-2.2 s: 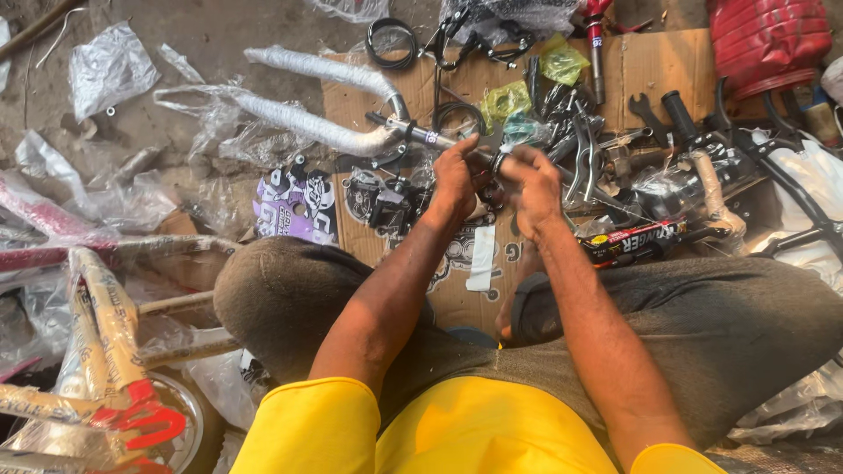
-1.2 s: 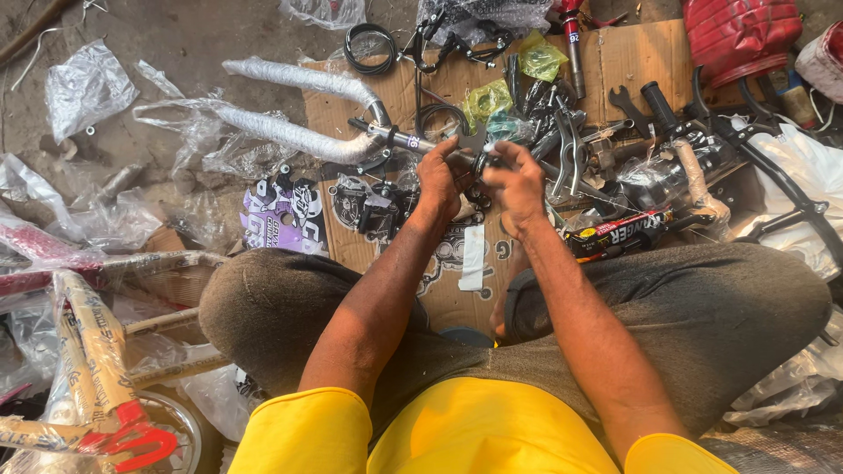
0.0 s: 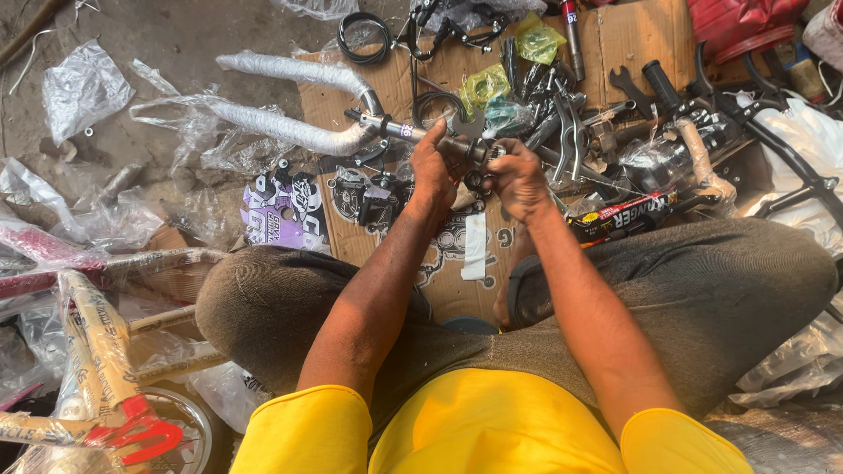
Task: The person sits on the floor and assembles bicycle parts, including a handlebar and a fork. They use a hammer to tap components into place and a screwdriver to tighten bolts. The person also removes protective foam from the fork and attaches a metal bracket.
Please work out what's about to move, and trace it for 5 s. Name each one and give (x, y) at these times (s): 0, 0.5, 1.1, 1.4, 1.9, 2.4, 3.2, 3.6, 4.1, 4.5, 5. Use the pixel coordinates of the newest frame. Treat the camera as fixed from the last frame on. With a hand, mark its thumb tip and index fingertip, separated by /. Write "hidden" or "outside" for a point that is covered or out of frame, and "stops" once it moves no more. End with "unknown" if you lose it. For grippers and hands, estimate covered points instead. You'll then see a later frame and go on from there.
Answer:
black headset cup: (482, 153) (485, 174) hidden hidden hidden hidden hidden hidden hidden hidden hidden
right hand: (488, 162)/(494, 143) (473, 164)/(492, 154) (478, 148)/(477, 138) (479, 153)/(478, 146) (485, 145)/(485, 144) (488, 148)/(483, 139) (483, 151)/(480, 139) (485, 143)/(484, 132) (488, 152)/(488, 130) (484, 151)/(483, 132) (483, 152)/(483, 136)

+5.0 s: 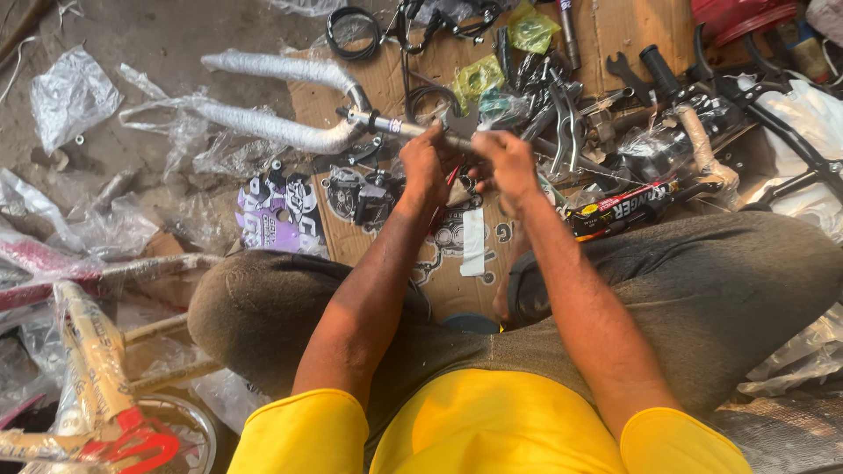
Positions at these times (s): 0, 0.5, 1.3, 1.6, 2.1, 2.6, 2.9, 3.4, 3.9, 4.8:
black fork with white foam wrap: (353, 117) (353, 119) (349, 111) (352, 112) (351, 112) (338, 115) (329, 116) (324, 116) (333, 140) (340, 138)
black threaded headset ring: (477, 147) (481, 145) (467, 195) hidden hidden hidden hidden hidden hidden hidden
silver bearing ring: hidden hidden hidden hidden (480, 122) (459, 121) (456, 124) (455, 125) (432, 142) hidden
left hand: (435, 120)/(444, 126) (432, 118)/(442, 124) (433, 122)/(445, 131) (427, 110)/(443, 123) (415, 93)/(427, 107) (412, 91)/(423, 109) (411, 92)/(422, 112) (413, 91)/(429, 105) (423, 130)/(434, 144) (380, 126)/(379, 132)
right hand: (479, 146)/(478, 129) (481, 149)/(475, 147) (465, 172)/(467, 171) (474, 151)/(476, 154) (486, 109)/(485, 121) (465, 113)/(468, 127) (467, 112)/(468, 126) (466, 117)/(463, 121) (442, 151)/(439, 122) (418, 175)/(422, 173)

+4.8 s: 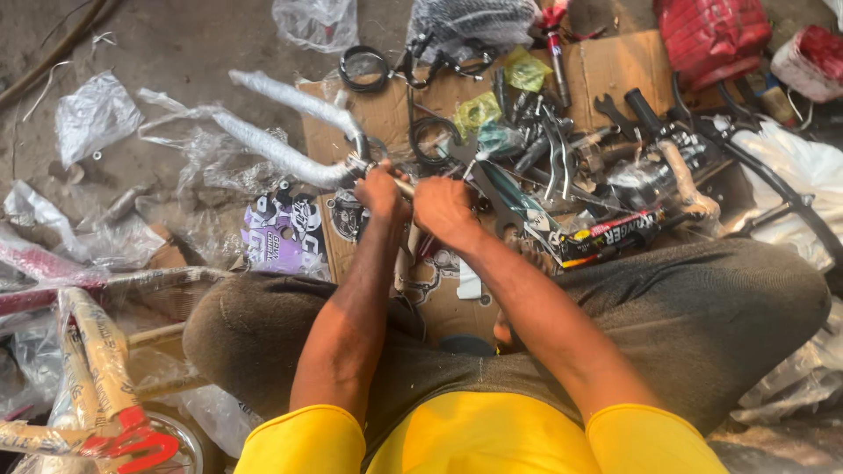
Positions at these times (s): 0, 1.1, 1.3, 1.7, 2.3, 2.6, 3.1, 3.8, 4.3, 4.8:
black fork with white foam wrap: (353, 158) outside (640, 7) (622, 73) stops
red fork: (553, 32) (553, 32) (553, 32) (552, 42) (584, 48) (586, 56) (590, 68) (595, 86) stops
brown paper sleeve: (408, 257) (408, 257) (408, 257) (408, 257) (408, 257) (408, 257) (408, 257) (408, 257) (404, 227) (450, 220)
left hand: (386, 153)/(385, 159) (473, 194)/(462, 182) (461, 206)/(452, 195) (463, 218)/(456, 210) (454, 213)/(445, 206) (436, 199)/(430, 191) (434, 126)/(427, 117) (380, 110)/(380, 95) (364, 102)/(358, 95) (475, 138)/(465, 122)
right hand: (421, 199)/(424, 197) (600, 65)/(619, 68) (606, 65)/(627, 63) (541, 81)/(564, 65) (578, 61)/(595, 47) (513, 169)/(528, 125) (568, 95)/(575, 95) (409, 191)/(416, 174) (368, 227)/(382, 223) (435, 155)/(433, 155)

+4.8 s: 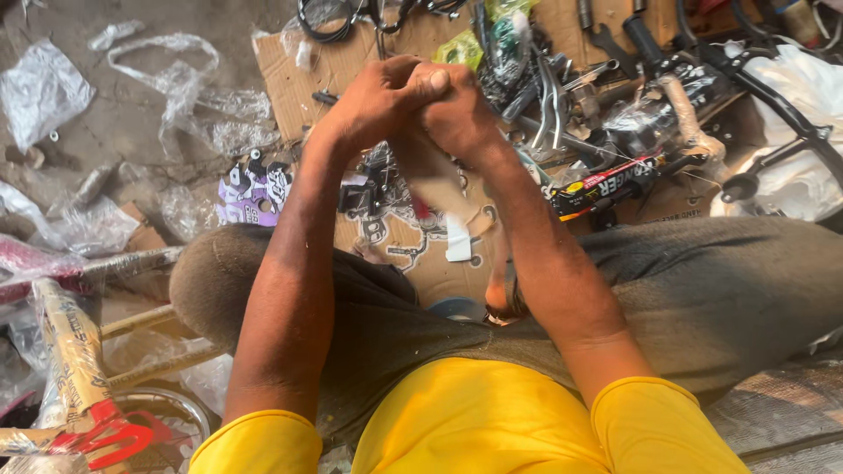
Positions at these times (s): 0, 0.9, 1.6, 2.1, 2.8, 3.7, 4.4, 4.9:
brown paper sleeve: (435, 178) (73, 124) stops
silver metal bracket plate: (543, 105) (543, 105) (543, 105) (529, 135) hidden (491, 129) stops
silver metal bracket plate: (557, 108) (557, 108) (557, 108) (550, 116) hidden (475, 163) stops
black and red Ranger sticker pack: (606, 184) (606, 184) (606, 184) (606, 184) (626, 181) (634, 198) (641, 188) (646, 177)
small teal plastic packet: (511, 42) (511, 42) (478, 56) (471, 59) stops
long steel-handled tool: (572, 153) (572, 153) (572, 153) (557, 152) (537, 151) (534, 151) (558, 172) (556, 156)
left hand: (443, 85)/(434, 67) (390, 32)/(364, 1) (436, 126)/(425, 112) (487, 153)/(487, 137) (493, 162)/(503, 145) (518, 190)/(523, 185) (529, 174)/(536, 157) (540, 170)/(539, 155)

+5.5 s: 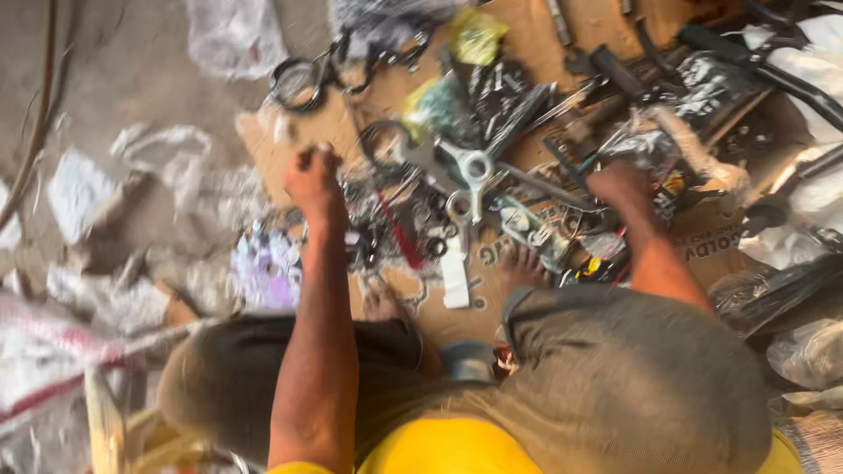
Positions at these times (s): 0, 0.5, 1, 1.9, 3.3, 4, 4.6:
black brake caliper: (324, 188) (324, 188) (317, 170) (317, 164) (405, 220) (399, 173) (383, 179)
small steel spanner: hidden (704, 15) (528, 111) (398, 154) (451, 192) (448, 150) (445, 126)
left hand: (325, 145)/(324, 143) (310, 194)/(311, 192) (328, 138)/(314, 160) (378, 182)/(369, 155) (416, 231)/(418, 214) (431, 185)/(416, 138) (410, 191)/(386, 161)
right hand: (587, 175)/(604, 177) (669, 82)/(649, 78) (493, 123)/(491, 117) (413, 164)/(404, 165) (475, 203)/(469, 201) (436, 171)/(456, 181) (429, 149)/(410, 152)

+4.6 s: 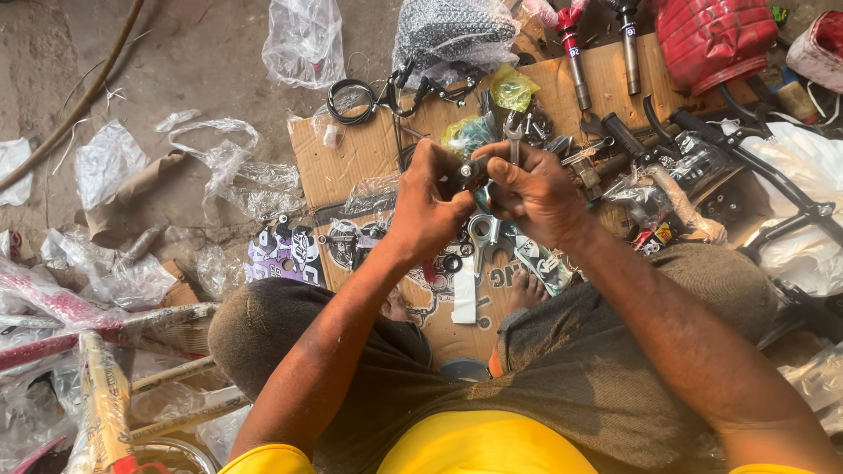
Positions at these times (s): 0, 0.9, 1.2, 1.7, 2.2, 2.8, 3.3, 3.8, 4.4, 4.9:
black brake caliper: (457, 175) (450, 177) (440, 167) (432, 160) (438, 143) (432, 151) (437, 146) (439, 174) (442, 160) (454, 182)
small steel spanner: (514, 142) (487, 145) (454, 174) (444, 149) (451, 141) (479, 194) (452, 148) (449, 169) (458, 163) (465, 179)
left hand: (467, 194)/(452, 166) (426, 144)/(464, 175) (415, 139)/(448, 167) (402, 133)/(437, 159) (416, 124)/(449, 152) (410, 128)/(433, 157) (414, 126)/(434, 168) (418, 133)/(447, 175) (421, 134)/(446, 163) (448, 149)/(450, 185)
right hand: (498, 158)/(477, 160) (471, 171)/(473, 147) (451, 179)/(447, 158) (463, 148)/(474, 145) (461, 130)/(465, 141) (470, 194)/(467, 198) (457, 140)/(467, 142) (462, 164)/(469, 160) (470, 165)/(477, 163) (464, 170)/(480, 170)

